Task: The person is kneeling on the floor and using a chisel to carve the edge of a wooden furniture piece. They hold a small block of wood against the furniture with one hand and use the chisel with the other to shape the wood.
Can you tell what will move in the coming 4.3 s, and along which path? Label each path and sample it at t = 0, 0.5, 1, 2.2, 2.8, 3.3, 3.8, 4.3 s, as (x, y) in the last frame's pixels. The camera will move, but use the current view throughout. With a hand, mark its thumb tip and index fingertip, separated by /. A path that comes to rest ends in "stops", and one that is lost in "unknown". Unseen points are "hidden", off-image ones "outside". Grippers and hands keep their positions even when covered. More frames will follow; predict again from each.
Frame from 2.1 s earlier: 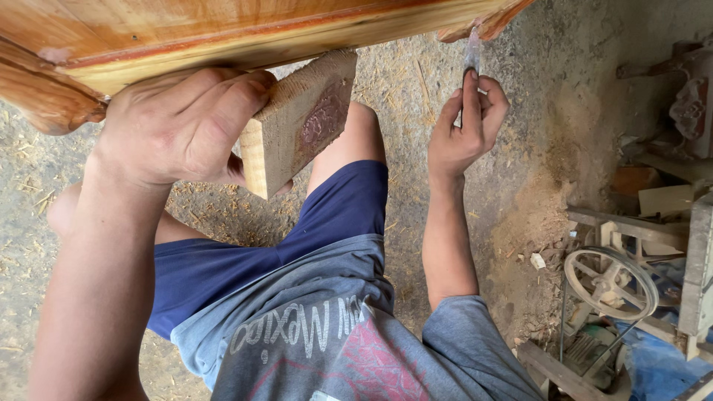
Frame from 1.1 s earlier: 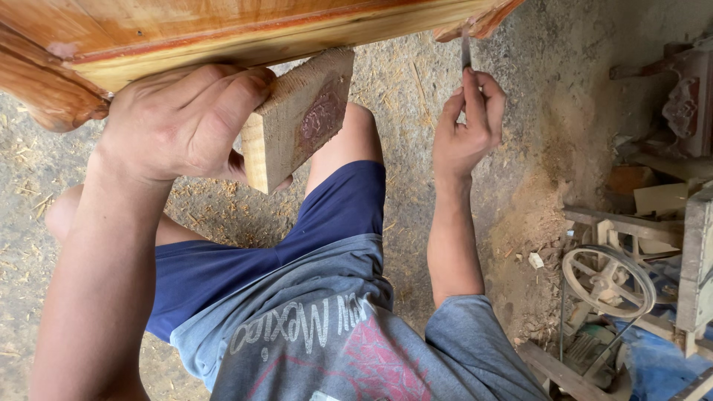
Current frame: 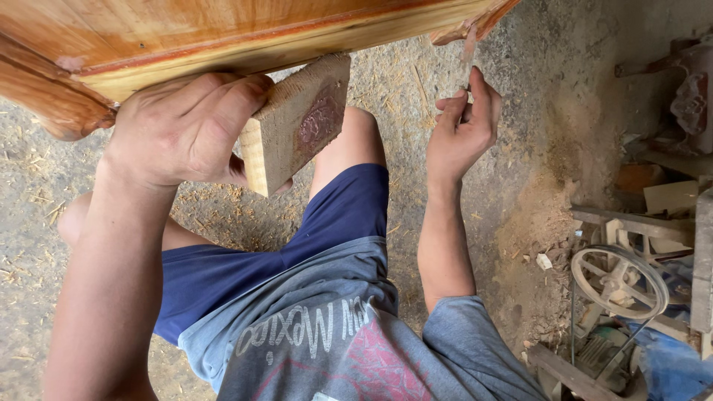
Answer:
wooden block with pink putty: (294, 123) (296, 123) (294, 122) (295, 116) (294, 117) (254, 171) (278, 160) (312, 133)
thin metal chisel blade: (468, 65) (470, 66) (466, 68) (440, 86) (400, 124) (388, 141) (370, 159) (466, 97)
left hand: (275, 146)/(258, 84) (272, 146)/(259, 86) (273, 143)/(262, 87) (282, 152)/(256, 76) (279, 164)/(247, 77) (274, 231)/(196, 155) (286, 228)/(249, 153) (301, 205)/(259, 117)
right hand: (463, 95)/(474, 69) (464, 96)/(478, 70) (458, 94)/(474, 71) (435, 102)/(445, 90) (399, 130)/(396, 121) (384, 143)/(392, 127) (377, 173)/(374, 157) (461, 112)/(475, 91)

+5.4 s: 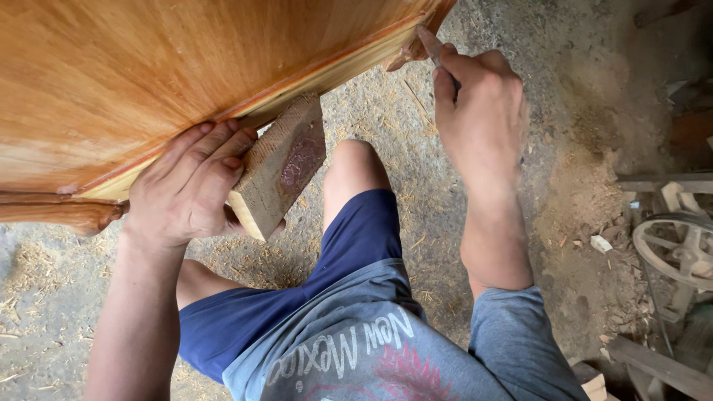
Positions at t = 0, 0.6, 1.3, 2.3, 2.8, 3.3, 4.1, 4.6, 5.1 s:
wooden block with pink putty: (280, 165) (291, 174) (280, 170) (282, 170) (283, 169) (277, 175) (289, 180) stops
thin metal chisel blade: (435, 50) (443, 50) (454, 53) (528, 82) (568, 98) (576, 118) hidden hidden hidden
left hand: (250, 169)/(232, 159) (256, 174)/(248, 168) (267, 182)/(243, 141) (272, 184)/(245, 154) (264, 175)/(245, 154) (274, 190)/(233, 172) (280, 193)/(250, 168) (292, 217)/(256, 149) (286, 211)/(249, 159)
right hand: (444, 74)/(445, 43) (453, 74)/(454, 53) (468, 72)/(454, 56) (503, 60)/(469, 55) (487, 76)/(479, 82) (500, 78)/(488, 88) unknown

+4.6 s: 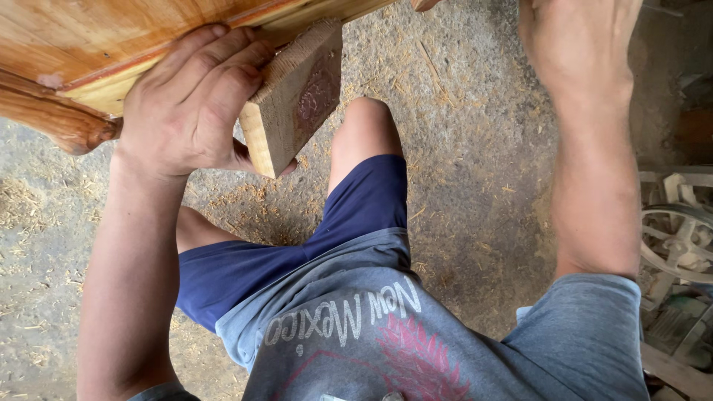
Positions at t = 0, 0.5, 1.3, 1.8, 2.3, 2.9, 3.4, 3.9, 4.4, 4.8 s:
wooden block with pink putty: (292, 97) (290, 99) (284, 99) (285, 99) (284, 101) (284, 99) (283, 96) (221, 170) (157, 183) (132, 192)
left hand: (293, 148)/(258, 55) (287, 141)/(249, 68) (290, 134)/(249, 68) (279, 120)/(248, 73) (284, 159)/(249, 53) (282, 157)/(246, 59) (280, 165)/(243, 52) (233, 198)/(166, 153) (158, 192)/(111, 190) (103, 198)/(94, 200)

